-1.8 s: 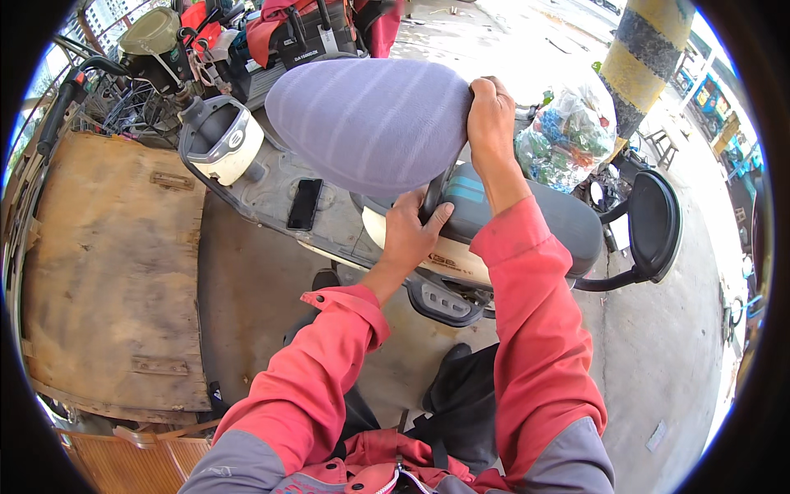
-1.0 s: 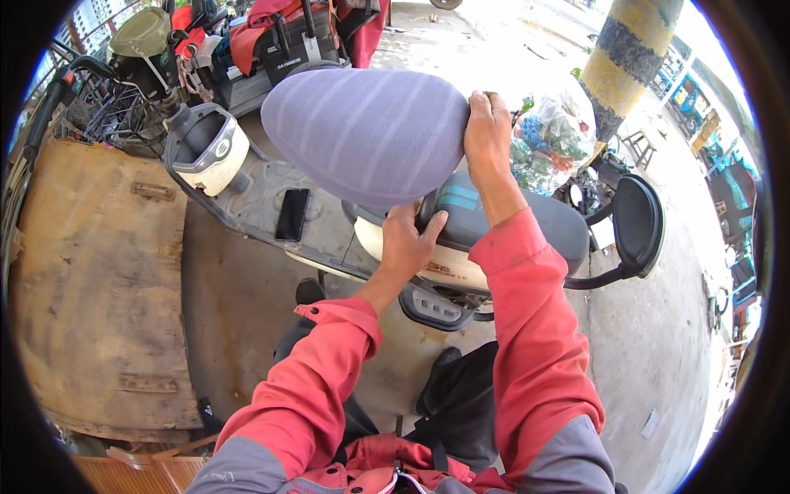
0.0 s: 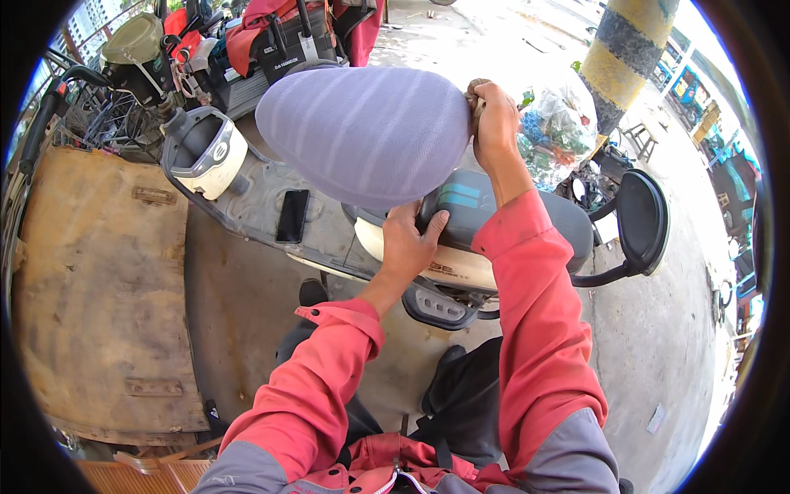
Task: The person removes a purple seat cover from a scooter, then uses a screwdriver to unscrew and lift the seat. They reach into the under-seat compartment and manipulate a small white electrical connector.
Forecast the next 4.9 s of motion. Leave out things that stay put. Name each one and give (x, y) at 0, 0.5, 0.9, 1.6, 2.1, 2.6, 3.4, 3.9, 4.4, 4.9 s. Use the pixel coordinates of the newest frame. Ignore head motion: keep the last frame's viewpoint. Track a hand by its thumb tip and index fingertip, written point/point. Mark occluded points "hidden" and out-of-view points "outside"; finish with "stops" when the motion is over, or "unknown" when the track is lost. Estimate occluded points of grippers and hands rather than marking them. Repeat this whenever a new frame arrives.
screwdriver with a worn tan handle: (476, 114) hidden hidden hidden (472, 110) (470, 105) (467, 98) (467, 110) (467, 123) (478, 125)

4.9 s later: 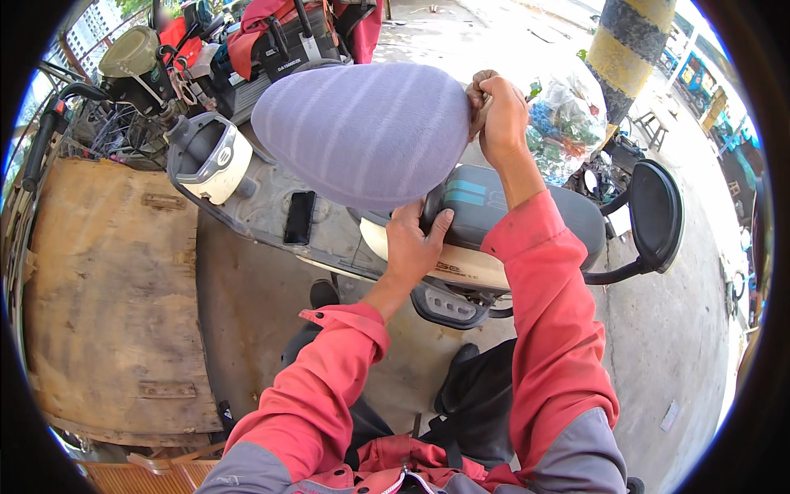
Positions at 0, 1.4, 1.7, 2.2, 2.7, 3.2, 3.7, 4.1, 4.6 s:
screwdriver with a worn tan handle: (479, 119) (470, 92) (471, 98) (474, 108) stops
left hand: (448, 211)/(433, 197) (447, 213)/(432, 200) (445, 211)/(431, 198) (447, 210)/(431, 198) (447, 212)/(432, 200) (447, 211)/(433, 199) (448, 211)/(433, 199) (444, 208)/(431, 186) (444, 208)/(429, 179)

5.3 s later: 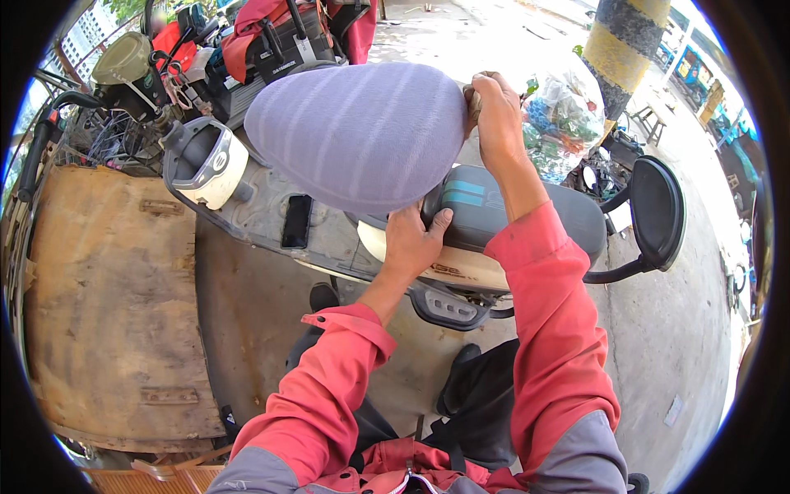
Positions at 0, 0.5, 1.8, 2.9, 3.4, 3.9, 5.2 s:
screwdriver with a worn tan handle: (473, 111) (470, 112) (469, 118) (469, 115) hidden hidden (460, 137)

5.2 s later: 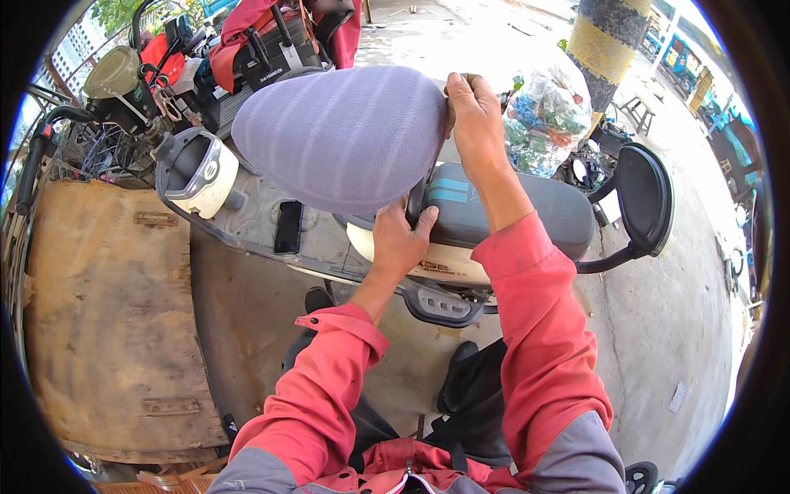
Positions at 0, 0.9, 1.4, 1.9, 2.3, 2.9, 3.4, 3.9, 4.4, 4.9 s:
screwdriver with a worn tan handle: (444, 136) hidden hidden (455, 120) (462, 115) hidden hidden (455, 120) (461, 120) (455, 122)

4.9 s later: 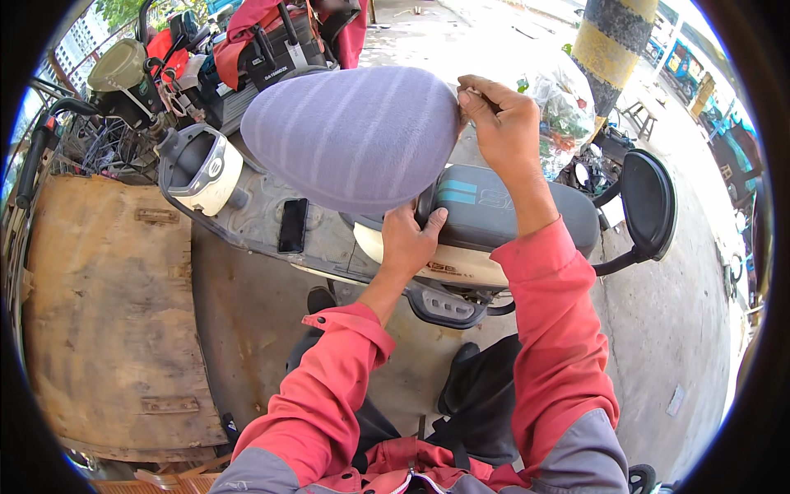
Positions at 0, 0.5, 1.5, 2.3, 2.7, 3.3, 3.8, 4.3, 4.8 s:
left hand: (442, 208)/(429, 198) (440, 208)/(426, 197) (440, 208)/(427, 198) (439, 208)/(425, 193) (441, 208)/(426, 192) (440, 210)/(426, 194) (440, 211)/(427, 194) (428, 230)/(414, 196) (424, 224)/(416, 195)
right hand: (465, 94)/(460, 79) (460, 93)/(464, 75) (461, 90)/(463, 75) (467, 74)/(454, 78) (479, 80)/(461, 78) (467, 77)/(456, 93) (470, 81)/(456, 92) (460, 79)/(459, 94) (462, 109)/(479, 99)

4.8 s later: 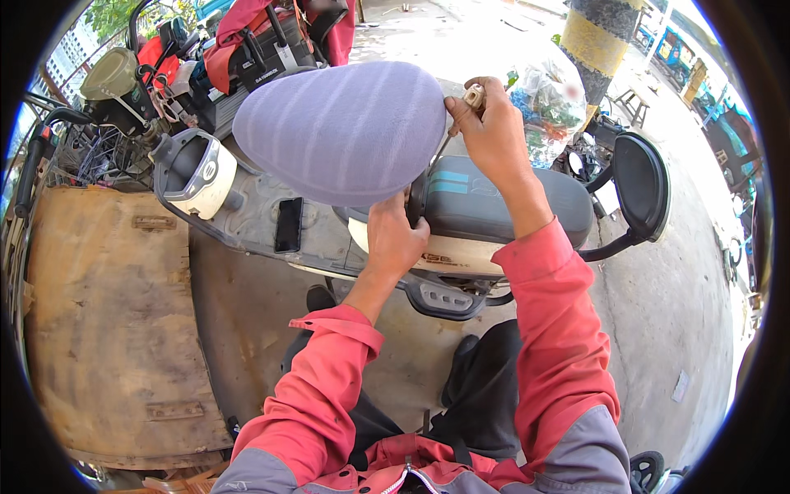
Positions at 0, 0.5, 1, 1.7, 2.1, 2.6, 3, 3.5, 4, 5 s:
screwdriver with a worn tan handle: (460, 117) (450, 123) (449, 121) (453, 103) (451, 95) (451, 113) (450, 115) (437, 150) (440, 133) (449, 118)
right hand: (451, 101)/(468, 90) (445, 87)/(458, 72) (452, 87)/(452, 70) (447, 85)/(454, 72) (448, 82)/(449, 65) (442, 84)/(449, 68) (453, 85)/(448, 67) (455, 72)/(443, 81) (455, 74)/(443, 77) (460, 73)/(444, 73)

